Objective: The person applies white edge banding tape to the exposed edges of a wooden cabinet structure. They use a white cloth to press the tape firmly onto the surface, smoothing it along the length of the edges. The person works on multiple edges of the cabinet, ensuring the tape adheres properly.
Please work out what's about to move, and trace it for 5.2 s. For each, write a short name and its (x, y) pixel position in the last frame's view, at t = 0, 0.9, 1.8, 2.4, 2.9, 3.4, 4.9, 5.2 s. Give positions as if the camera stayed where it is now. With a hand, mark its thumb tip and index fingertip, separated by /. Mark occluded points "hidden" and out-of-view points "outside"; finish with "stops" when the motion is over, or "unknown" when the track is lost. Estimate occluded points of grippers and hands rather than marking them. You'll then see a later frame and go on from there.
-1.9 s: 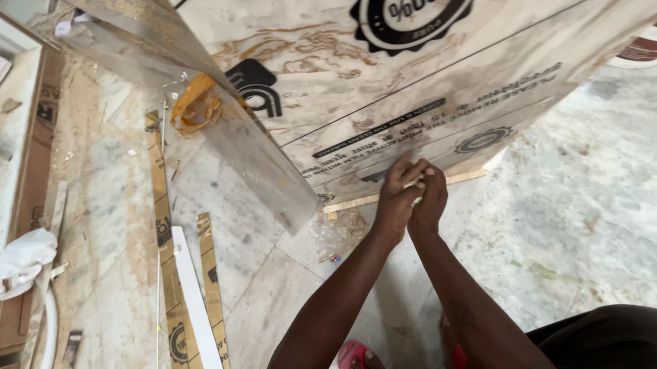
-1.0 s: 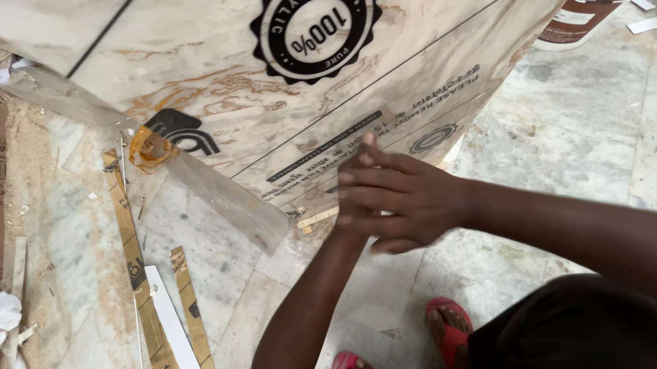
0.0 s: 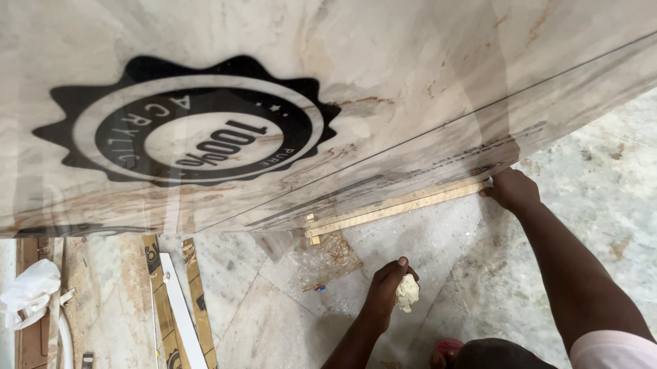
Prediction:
crumpled off-white wad: (408, 292) (391, 280) (261, 294) (142, 307) (147, 344) hidden (206, 339) (179, 342)
long cream tape strip: (400, 207) (341, 278) hidden outside outside outside outside outside
left hand: (403, 260)/(414, 278) (393, 264)/(388, 259) (345, 275)/(332, 249) (109, 290)/(149, 271) (119, 316)/(144, 305) (167, 339)/(170, 312) (203, 317)/(215, 306) (141, 314)/(152, 307)
right hand: (483, 195)/(490, 176) (475, 260)/(480, 257) (507, 242)/(507, 234) outside (200, 333)/(168, 335) (114, 315)/(106, 255) (128, 300)/(125, 275) (131, 352)/(139, 317)

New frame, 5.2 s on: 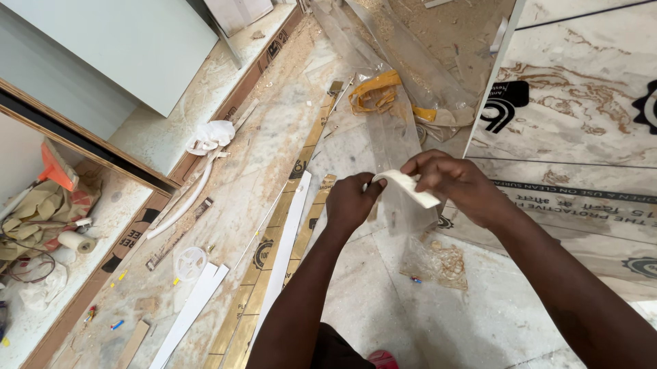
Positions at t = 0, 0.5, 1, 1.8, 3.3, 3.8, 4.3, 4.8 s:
crumpled off-white wad: (386, 217) (374, 192) (389, 212) (385, 197) (353, 130) (398, 124) (489, 124) hidden
long cream tape strip: (407, 186) (418, 193) (405, 192) (395, 185) hidden (352, 112) (352, 112) hidden
left hand: (384, 182)/(379, 185) (400, 202)/(393, 172) (414, 189)/(405, 183) (402, 175)/(396, 181) (371, 113)/(368, 115) (424, 108)/(420, 83) (523, 116)/(501, 69) unknown
right hand: (419, 190)/(413, 179) (427, 211)/(406, 164) (410, 212)/(408, 171) (410, 192)/(408, 184) (387, 197)/(383, 189) (617, 183)/(618, 190) outside outside

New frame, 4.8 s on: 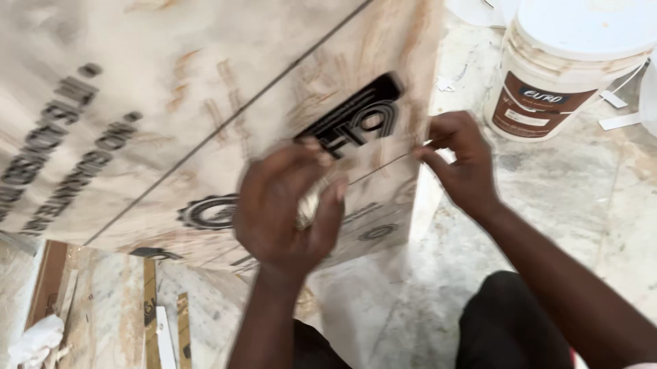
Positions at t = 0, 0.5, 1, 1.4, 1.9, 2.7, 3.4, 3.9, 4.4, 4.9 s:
crumpled off-white wad: (308, 205) (357, 260) (372, 277) (379, 284) (389, 275) (389, 274) (407, 275) (424, 272) (444, 249) (597, 140)
left hand: (342, 172)/(324, 161) (390, 6)/outside (442, 127)/(426, 127) (385, 262)/(379, 266) (389, 254)/(387, 252) (389, 252)/(387, 252) (406, 256)/(410, 257) (422, 248)/(427, 254) (443, 226)/(440, 224) (572, 121)/(580, 144)
right hand: (415, 152)/(427, 129) (436, 161)/(432, 165) (408, 253)/(405, 254) (399, 251)/(397, 253) (399, 249)/(398, 250) (400, 247)/(401, 251) (422, 241)/(425, 241) (442, 217)/(443, 219) (452, 233)/(455, 235) (618, 131)/(620, 125)

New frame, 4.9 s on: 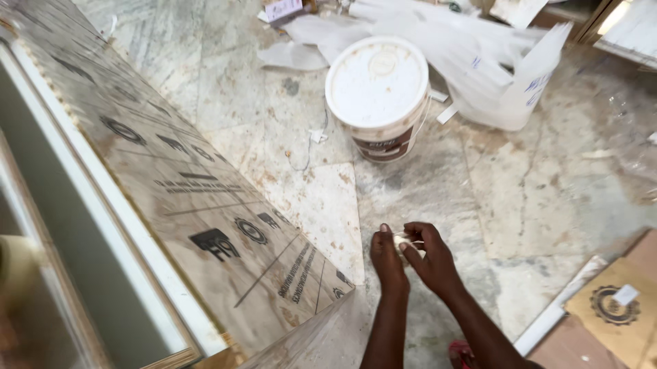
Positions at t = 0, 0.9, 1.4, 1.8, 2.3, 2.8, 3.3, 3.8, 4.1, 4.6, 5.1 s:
crumpled off-white wad: (401, 244) (221, 13) hidden hidden hidden hidden hidden (231, 118) (351, 101) hidden hidden
left hand: (384, 229)/(398, 239) (157, 2)/outside outside outside (25, 62)/(38, 67) (70, 104)/(87, 109) (71, 105)/(61, 113) (234, 115)/(232, 125) (345, 104)/(355, 113) (409, 65)/(420, 73) (403, 58)/(413, 63)
right hand: (404, 247)/(407, 233) (200, 27)/outside outside outside outside (55, 99)/(43, 110) (60, 119)/(56, 132) (55, 124)/(50, 126) (170, 101)/(173, 110) (333, 100)/(327, 120) (338, 101)/(332, 122)

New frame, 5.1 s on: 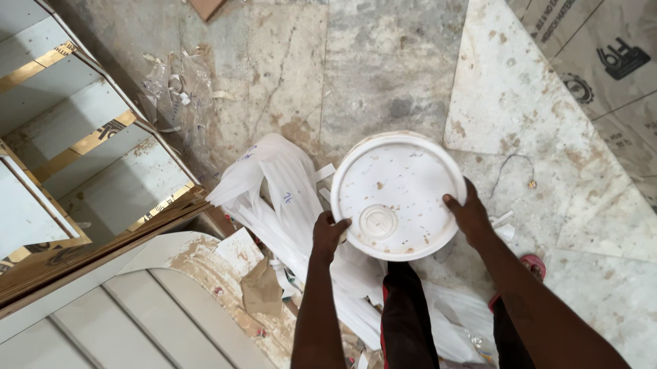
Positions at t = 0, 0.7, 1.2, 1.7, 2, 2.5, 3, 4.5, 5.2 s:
crumpled off-white wad: hidden hidden (443, 195) outside outside outside outside outside outside
white lidded bucket with brown label: (398, 196) (268, 252) (349, 241) hidden hidden hidden hidden hidden hidden
left hand: (349, 220)/(340, 214) (244, 299)/(235, 290) (461, 187)/(452, 184) outside outside outside outside outside outside
right hand: (443, 197)/(458, 176) (305, 258)/(309, 234) outside outside outside outside outside outside outside

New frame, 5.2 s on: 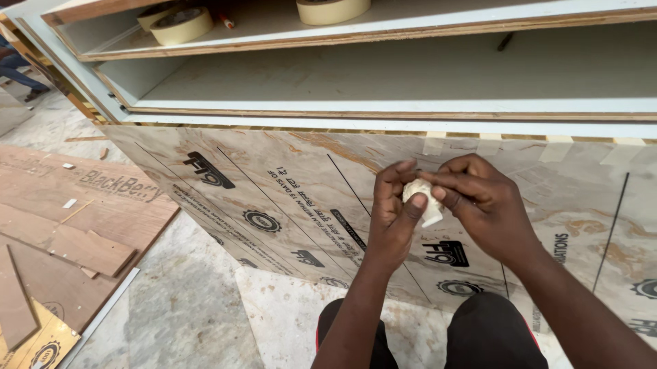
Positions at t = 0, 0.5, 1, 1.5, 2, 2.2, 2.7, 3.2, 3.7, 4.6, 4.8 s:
crumpled off-white wad: (419, 198) (400, 187) (391, 192) (383, 189) (377, 167) (375, 164) (377, 162) (376, 163) (378, 163) (383, 168) (388, 165)
short piece of cream tape: (434, 141) (434, 141) (434, 141) (434, 141) (434, 141) (434, 141) (434, 141) (434, 141) (434, 141) (433, 128) (437, 121)
left hand: (419, 194)/(414, 165) (392, 184)/(402, 165) (395, 178)/(392, 175) (390, 170)/(394, 184) (397, 150)/(391, 158) (397, 145)/(392, 155) (399, 143)/(396, 154) (397, 143)/(396, 155) (398, 143)/(396, 155) (397, 144)/(398, 156) (400, 143)/(403, 153)
right hand: (433, 191)/(424, 175) (443, 172)/(425, 177) (408, 207)/(404, 175) (446, 130)/(448, 121) (450, 159)/(441, 148) (452, 156)/(442, 146) (445, 152)/(450, 147) (449, 160)/(446, 150) (451, 162)/(445, 151) (443, 121)/(455, 117) (449, 113)/(458, 111)

